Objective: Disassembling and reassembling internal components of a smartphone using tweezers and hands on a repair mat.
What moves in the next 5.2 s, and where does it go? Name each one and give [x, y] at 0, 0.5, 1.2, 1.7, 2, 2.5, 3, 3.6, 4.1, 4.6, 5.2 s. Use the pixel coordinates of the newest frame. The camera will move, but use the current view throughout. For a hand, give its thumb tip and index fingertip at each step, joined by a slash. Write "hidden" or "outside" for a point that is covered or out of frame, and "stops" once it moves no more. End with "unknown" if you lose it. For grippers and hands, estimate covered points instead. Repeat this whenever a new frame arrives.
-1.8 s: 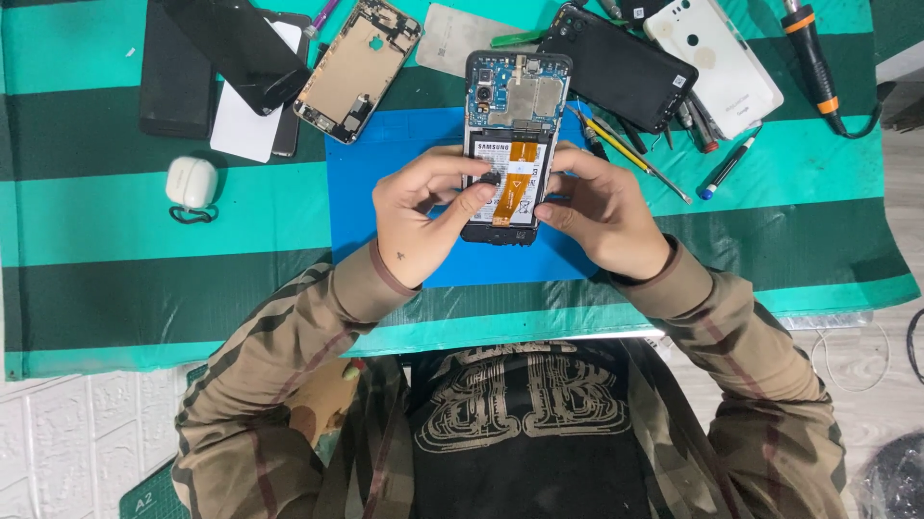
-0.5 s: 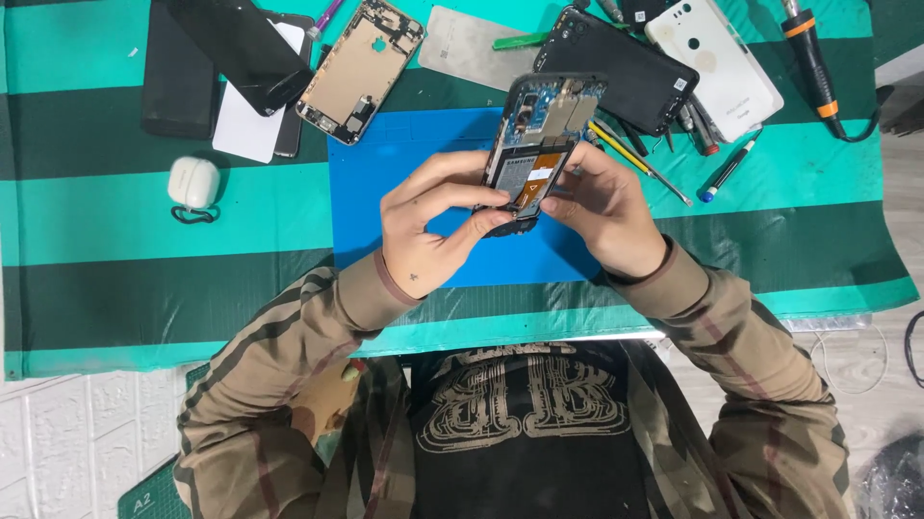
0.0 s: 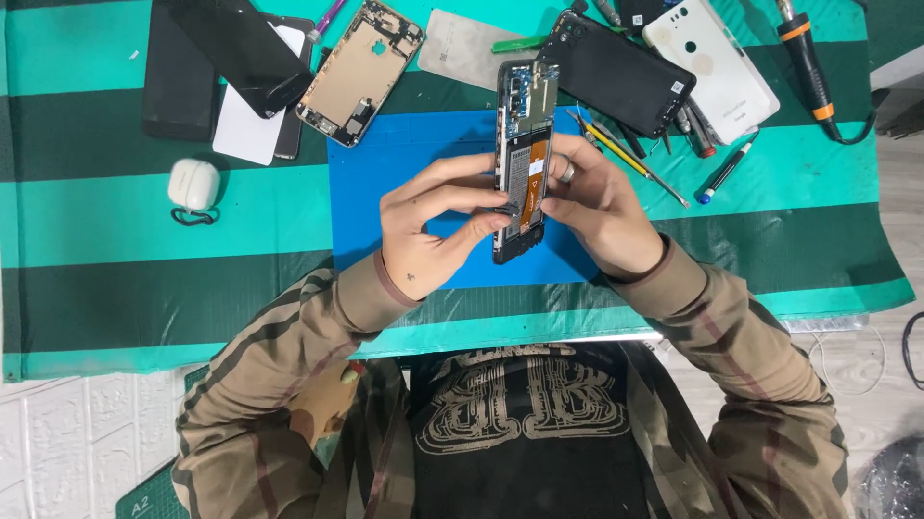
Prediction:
opened Samsung smartphone frame with battery: [525, 161] [527, 173] [518, 157] [498, 174] [502, 172] [492, 180] [473, 201] [466, 205] stops
blue phone motherboard: [528, 98] [530, 108] [521, 113] [499, 131] [501, 130] [489, 136] [465, 160] [459, 169] [469, 185] [471, 186] [466, 180]
small black camera module: [507, 211] [507, 212] [479, 175] [455, 155] [436, 141] [435, 133] [464, 161] [444, 148] [454, 173] [459, 182] [471, 173]
black plastic bottom speaker cover: [518, 245] [527, 258] [509, 231] [498, 245] [502, 244] [499, 247] [489, 262] stops
left hand: [512, 210]/[505, 201] [514, 210]/[513, 198] [477, 174]/[478, 160] [446, 153]/[449, 143] [433, 142]/[426, 127] [428, 139]/[427, 120] [467, 162]/[465, 151] [440, 149]/[443, 136] [450, 177]/[450, 170] [456, 184]/[456, 181] [468, 175]/[463, 165]
right hand: [530, 204]/[523, 154] [536, 213]/[522, 161] [541, 198]/[548, 141] [529, 215]/[534, 152] [533, 217]/[536, 156] [528, 218]/[523, 159] [517, 234]/[511, 176] [517, 236]/[504, 183] [518, 238]/[512, 193] [518, 237]/[511, 193] [512, 237]/[500, 191]

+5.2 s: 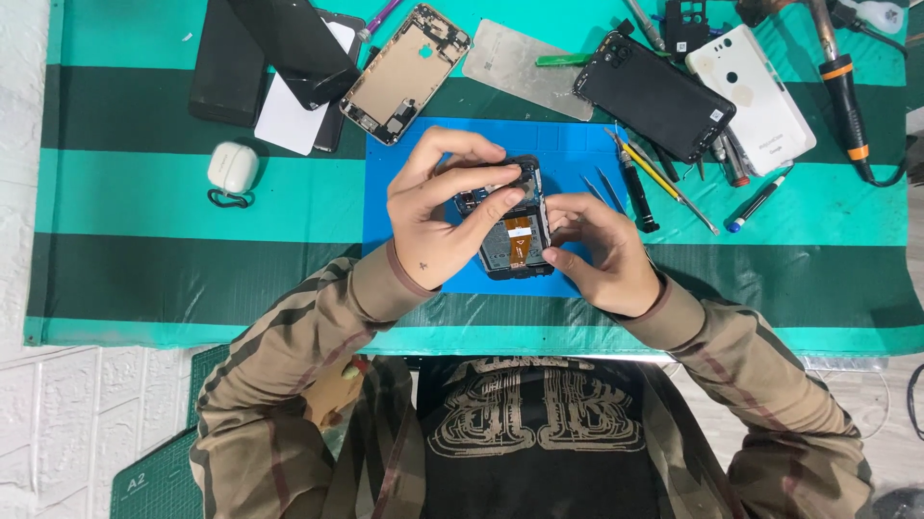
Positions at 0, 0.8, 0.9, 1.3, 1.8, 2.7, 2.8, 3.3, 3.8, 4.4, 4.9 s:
opened Samsung smartphone frame with battery: [510, 216] [509, 217] [509, 217] [507, 218] [512, 230] [517, 242] stops
blue phone motherboard: [508, 187] [508, 186] [508, 186] [505, 185] [511, 196] [514, 221] stops
small black camera module: [521, 180] [521, 177] [521, 175] [521, 175] [530, 188] [549, 204] stops
black plastic bottom speaker cover: [520, 271] [520, 272] [520, 272] [516, 277] [515, 286] stops
left hand: [516, 183]/[515, 172] [518, 180]/[518, 164] [515, 179]/[517, 161] [518, 178]/[520, 164] [533, 194]/[530, 181] [535, 209]/[545, 210] [537, 208]/[544, 209] [533, 206]/[543, 206] stops
right hand: [544, 248]/[537, 201] [542, 249]/[536, 199] [542, 248]/[536, 201] [538, 254]/[534, 202] [566, 210]/[568, 170] [561, 204]/[566, 201] [560, 202]/[563, 198] [550, 211]/[562, 192] [551, 210]/[565, 202] stops

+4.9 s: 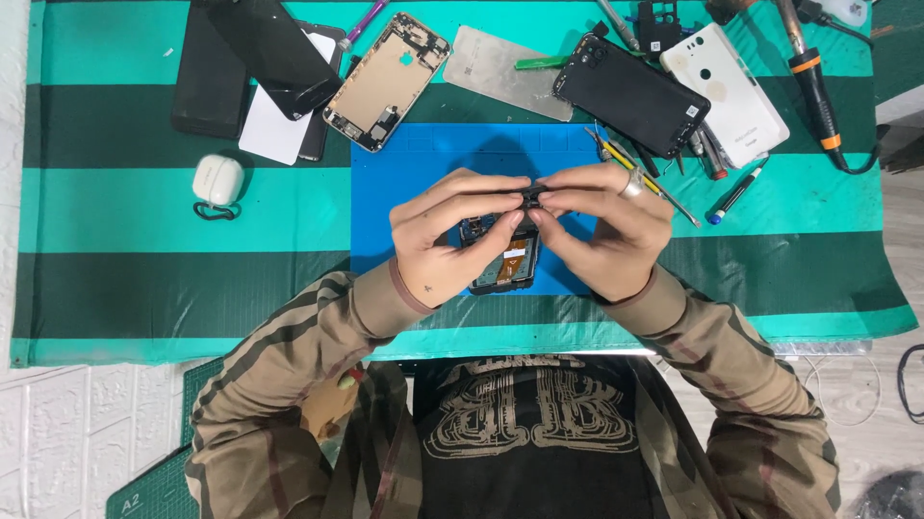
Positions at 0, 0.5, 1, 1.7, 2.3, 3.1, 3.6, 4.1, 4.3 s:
small black camera module: [530, 200] [529, 203] [532, 205] [533, 208] [567, 204] [555, 207] [546, 210] [538, 200] [535, 199]
left hand: [514, 206]/[527, 200] [516, 211]/[526, 205] [520, 213]/[527, 207] [523, 213]/[528, 206] stops
right hand: [529, 206]/[544, 198] [538, 211]/[543, 208] [539, 210]/[541, 206] [537, 208]/[546, 201] [570, 202]/[576, 201] [557, 215]/[565, 202] [552, 206]/[550, 205] [558, 193]/[550, 195] [557, 195]/[545, 200]

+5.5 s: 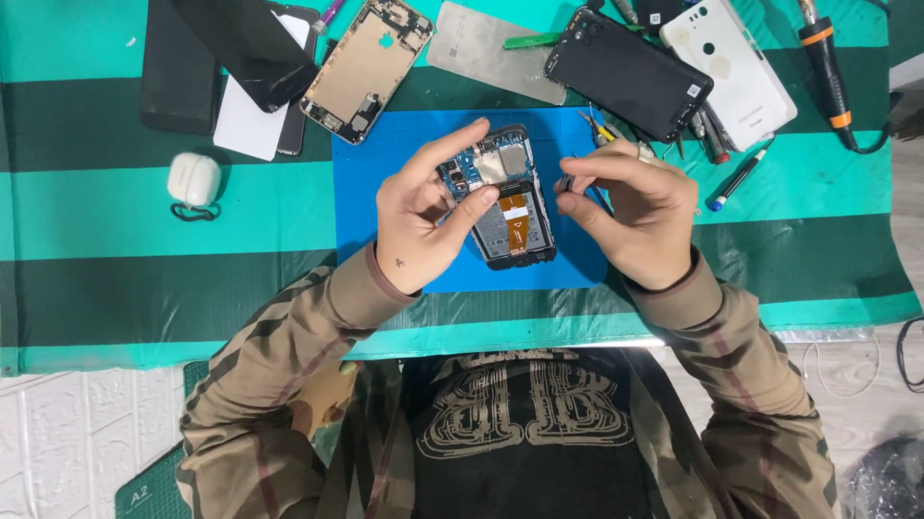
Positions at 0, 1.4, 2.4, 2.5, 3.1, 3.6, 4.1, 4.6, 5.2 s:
opened Samsung smartphone frame with battery: [501, 199] [500, 151] [453, 213] [454, 217] [427, 191] [449, 190] [426, 163] [446, 168] [487, 176]
blue phone motherboard: [485, 166] [491, 106] hidden hidden [414, 148] [426, 136] [397, 123] [402, 140] [437, 182]
small black camera module: [563, 186] [575, 169] [545, 215] [555, 206] [555, 182] [532, 199] [516, 204] [508, 215] [519, 217]
black plastic bottom speaker cover: [521, 259] [514, 229] hidden hidden [440, 274] stops
left hand: [485, 191]/[479, 130] [468, 170]/[453, 100] [392, 173]/[476, 109] [377, 161]/[508, 122] [454, 139]/[482, 139] [458, 145]/[425, 75] [440, 133]/[399, 75] [454, 156]/[409, 114] [482, 217]/[443, 137]
right hand: [558, 198]/[568, 164] [564, 188]/[571, 154] [540, 236]/[543, 198] [549, 228]/[555, 187] [545, 202]/[549, 164] [533, 219]/[529, 189] [517, 224]/[508, 194] [509, 232]/[498, 204] [515, 237]/[518, 206]

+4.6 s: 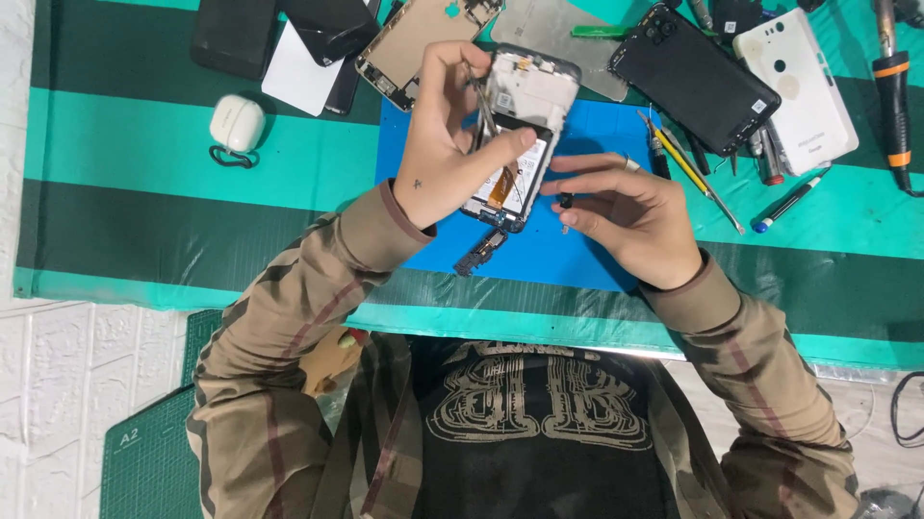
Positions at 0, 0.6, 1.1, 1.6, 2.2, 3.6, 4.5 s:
opened Samsung smartphone frame with battery: [517, 140] [553, 156] [560, 155] [572, 145] [589, 140] [598, 134] [583, 144]
blue phone motherboard: [478, 104] [510, 152] [520, 140] [527, 152] [535, 146] [539, 141] [531, 123]
left hand: [529, 128]/[489, 78] [550, 195]/[525, 106] [561, 174]/[542, 87] [568, 221]/[539, 104] [561, 217]/[546, 88] [551, 189]/[526, 100] [536, 158]/[517, 72]
right hand: [563, 218]/[556, 187] [566, 225]/[575, 193] [563, 213]/[582, 187] [571, 212]/[595, 188] [579, 205]/[598, 193] [591, 195]/[619, 175] [586, 203]/[611, 177]

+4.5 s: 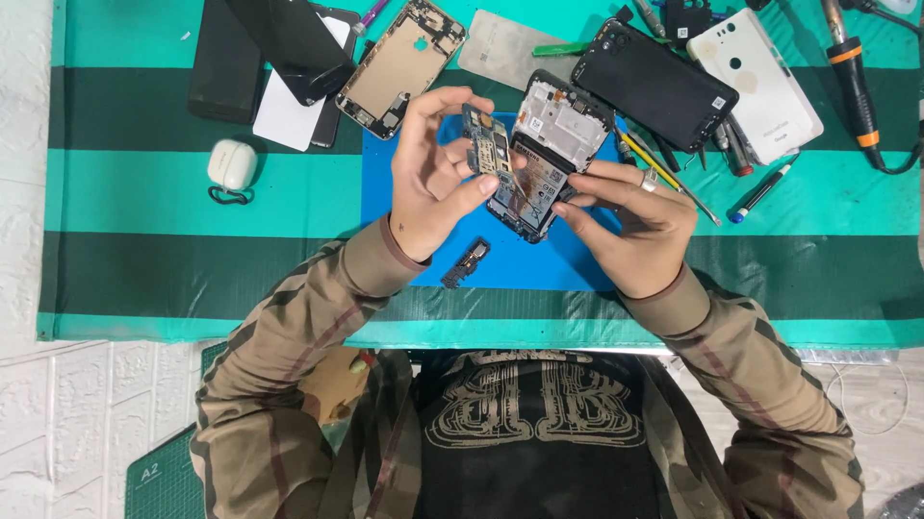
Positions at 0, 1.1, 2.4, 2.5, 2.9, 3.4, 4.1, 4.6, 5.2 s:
opened Samsung smartphone frame with battery: [547, 156] [510, 215] [517, 209] stops
blue phone motherboard: [487, 141] [492, 163] [493, 164] [492, 161] [489, 162] [490, 162] stops
left hand: [495, 173]/[469, 97] [502, 165]/[487, 152] [503, 172]/[486, 155] [504, 171]/[488, 152] [498, 172]/[496, 142] [502, 166]/[505, 144] [501, 168]/[501, 146] [503, 169]/[504, 149] [506, 167]/[508, 157]
right hand: [555, 210]/[574, 184] [538, 214]/[536, 186] [546, 196]/[542, 168] [539, 192]/[534, 168] [518, 191]/[516, 196] [517, 187]/[529, 206] [514, 184]/[537, 204] [516, 190]/[527, 206] [517, 185]/[525, 197]

